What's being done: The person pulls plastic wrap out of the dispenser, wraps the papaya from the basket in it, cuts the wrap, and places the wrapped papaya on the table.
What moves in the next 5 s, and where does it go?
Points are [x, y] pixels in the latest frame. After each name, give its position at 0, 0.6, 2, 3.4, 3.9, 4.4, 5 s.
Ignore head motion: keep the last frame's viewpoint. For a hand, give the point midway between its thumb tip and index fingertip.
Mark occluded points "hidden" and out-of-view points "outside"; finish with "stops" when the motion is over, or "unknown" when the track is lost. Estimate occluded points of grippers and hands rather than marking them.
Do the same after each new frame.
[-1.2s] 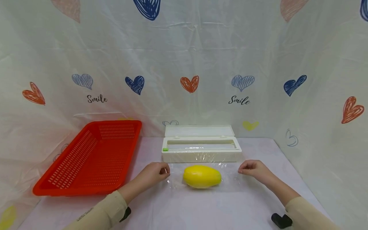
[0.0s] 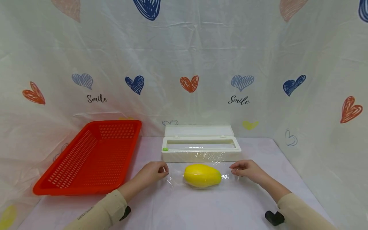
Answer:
left hand: [165, 177] [167, 175] [173, 168] [173, 168] [174, 162] [175, 162] [194, 177]
right hand: [231, 172] [235, 169] [231, 167] [228, 166] [217, 172] [212, 175] [209, 174]

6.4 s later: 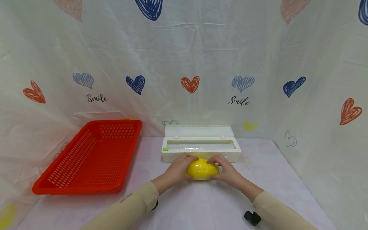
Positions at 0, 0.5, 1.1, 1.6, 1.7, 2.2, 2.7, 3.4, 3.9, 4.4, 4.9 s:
left hand: [194, 171] [195, 171] [194, 167] [194, 165] [194, 165] [193, 164] [195, 165] [195, 164] [194, 165] [191, 163] [186, 162]
right hand: [206, 172] [207, 171] [206, 167] [205, 166] [205, 166] [205, 166] [204, 166] [207, 163] [199, 164] stops

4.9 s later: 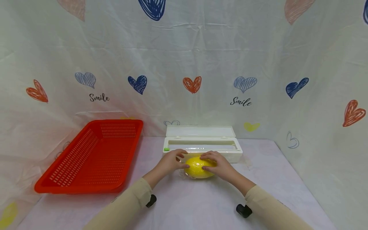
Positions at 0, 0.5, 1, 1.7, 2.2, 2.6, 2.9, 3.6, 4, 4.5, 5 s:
clear plastic wrap sheet: [199, 165] [199, 167] [190, 170] stops
left hand: [187, 162] [180, 156] [171, 152] [168, 151] stops
right hand: [199, 165] [197, 163] [184, 156] [172, 150] [165, 150] [165, 150] [166, 151] [168, 151] [170, 151] stops

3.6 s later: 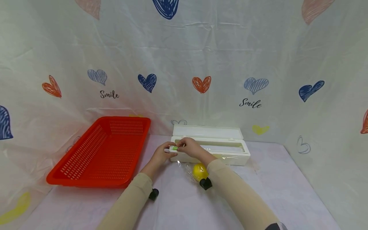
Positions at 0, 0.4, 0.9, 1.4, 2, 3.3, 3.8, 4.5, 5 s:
green slide cutter: [175, 148] [177, 148] [178, 148] [180, 149] [184, 149] [196, 149] [201, 150] [208, 150] [211, 150]
right hand: [175, 150] [177, 150] [178, 151] [179, 151] [185, 151] [197, 152] [202, 152] [208, 153] [212, 153]

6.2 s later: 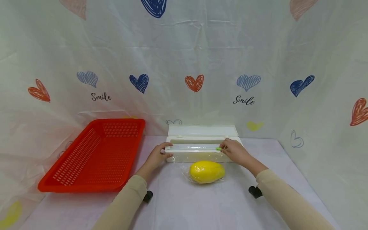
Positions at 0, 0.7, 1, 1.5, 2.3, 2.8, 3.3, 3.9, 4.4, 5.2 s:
green slide cutter: [219, 149] [226, 149] [226, 149] [230, 149] [237, 149] [238, 149] [239, 149] [239, 149] [242, 149] [242, 149]
right hand: [219, 151] [227, 152] [227, 152] [232, 152] [238, 151] [240, 152] [241, 152] [242, 152] [244, 149] [218, 171]

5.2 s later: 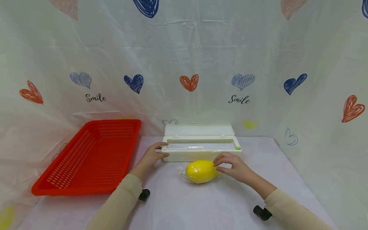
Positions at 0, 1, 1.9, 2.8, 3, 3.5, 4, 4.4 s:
left hand: [165, 150] [164, 150] [179, 154] [194, 174] stops
right hand: [214, 170] [202, 176] [203, 172] stops

